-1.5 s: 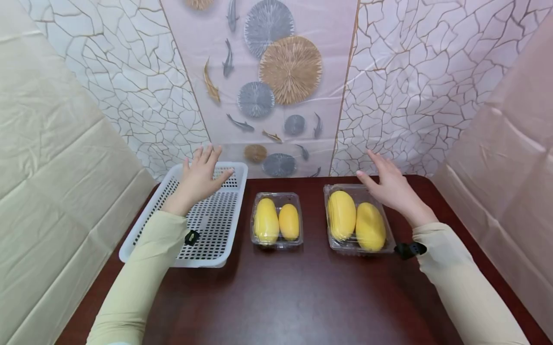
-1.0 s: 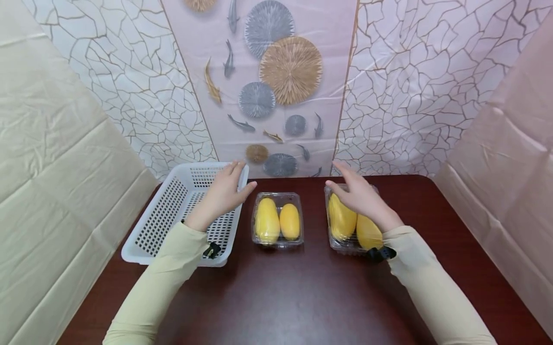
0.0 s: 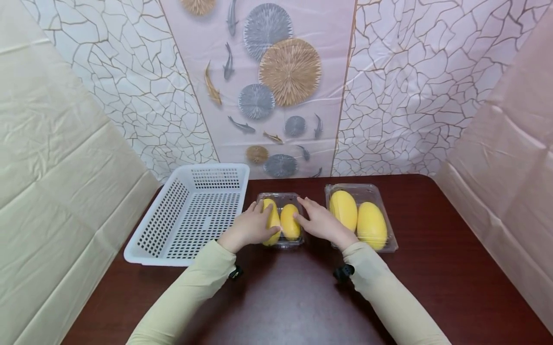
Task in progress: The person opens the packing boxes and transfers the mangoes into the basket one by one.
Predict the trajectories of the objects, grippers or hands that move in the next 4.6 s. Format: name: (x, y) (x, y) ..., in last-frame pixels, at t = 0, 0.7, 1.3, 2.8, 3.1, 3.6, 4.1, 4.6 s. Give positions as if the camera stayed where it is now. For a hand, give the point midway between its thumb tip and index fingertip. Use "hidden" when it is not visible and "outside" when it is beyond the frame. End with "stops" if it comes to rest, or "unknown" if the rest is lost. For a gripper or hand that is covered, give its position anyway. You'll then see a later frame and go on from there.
small clear plastic clamshell box: (280, 220) (283, 219) (293, 218) (293, 222) (293, 222) stops
long yellow mango: (271, 221) (275, 220) (285, 219) (290, 231) (290, 230) (291, 230) stops
large clear clamshell box of two mangoes: (360, 218) (364, 216) (373, 213) stops
left hand: (281, 214) (285, 215) (296, 214) (288, 219) stops
right hand: (301, 205) (302, 206) (313, 206) (316, 197) (323, 204) (323, 211) (322, 205) (322, 205)

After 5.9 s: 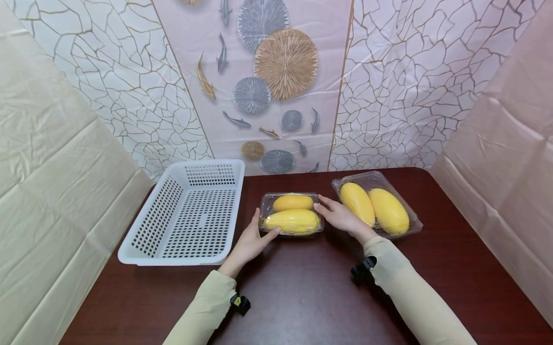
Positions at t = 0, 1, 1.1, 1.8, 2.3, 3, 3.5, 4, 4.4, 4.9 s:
right hand: (321, 198) (313, 199) (313, 200) (294, 216) (289, 215) (288, 214) (287, 214) (287, 213) (289, 213) (294, 214)

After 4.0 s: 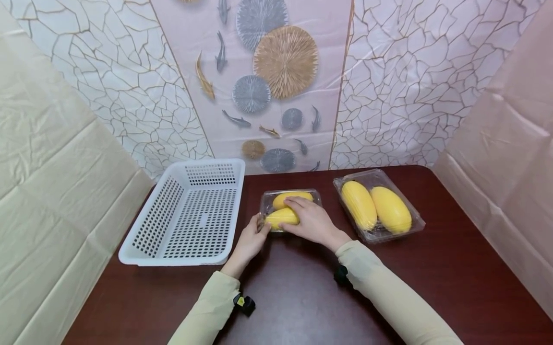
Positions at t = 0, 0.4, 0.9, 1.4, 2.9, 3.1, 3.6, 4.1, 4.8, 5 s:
right hand: (288, 213) (290, 213) (295, 213) (303, 214) (310, 213) (311, 213) (312, 213) (312, 212) (311, 207) (310, 212)

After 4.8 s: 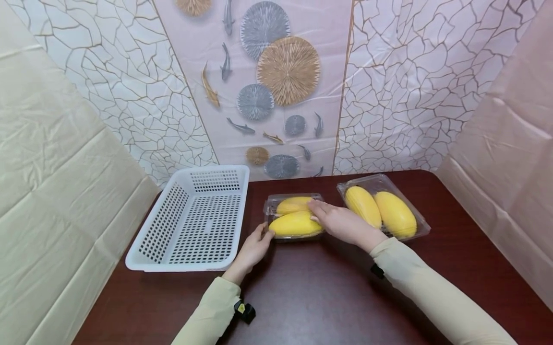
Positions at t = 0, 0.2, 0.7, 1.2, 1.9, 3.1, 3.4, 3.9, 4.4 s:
small clear plastic clamshell box: (296, 217) (295, 216) (296, 215) (295, 211) (295, 207) (295, 204) (295, 205) (295, 210) (295, 210)
right hand: (315, 211) (314, 216) (322, 199) (325, 181) (327, 178) (323, 189) (322, 192) (322, 194) (324, 201)

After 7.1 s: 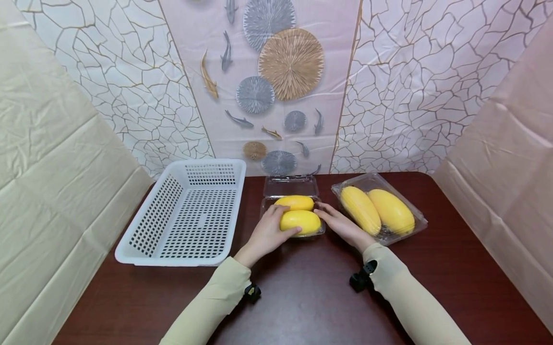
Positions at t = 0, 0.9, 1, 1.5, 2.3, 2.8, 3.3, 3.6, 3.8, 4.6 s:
long yellow mango: (296, 222) (296, 222) (296, 222) (296, 222) (297, 222) (299, 218) (302, 215) (309, 206) (314, 197) (337, 159)
left hand: (301, 217) (303, 219) (303, 219) (303, 219) (302, 218) (303, 213) (305, 210) (311, 202) (316, 192) (338, 155)

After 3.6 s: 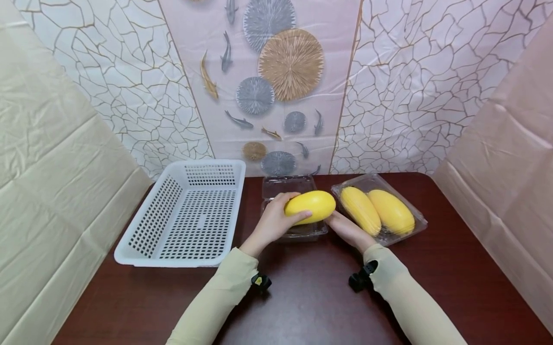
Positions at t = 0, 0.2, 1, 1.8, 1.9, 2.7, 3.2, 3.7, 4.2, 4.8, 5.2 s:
long yellow mango: (308, 207) (314, 198) (338, 159) (284, 127) (278, 124) (237, 127) (226, 146) (222, 164) (221, 174) (220, 185) (220, 187)
left hand: (311, 202) (316, 193) (338, 156) (287, 125) (280, 122) (241, 124) (231, 142) (227, 161) (226, 170) (228, 180) (227, 181)

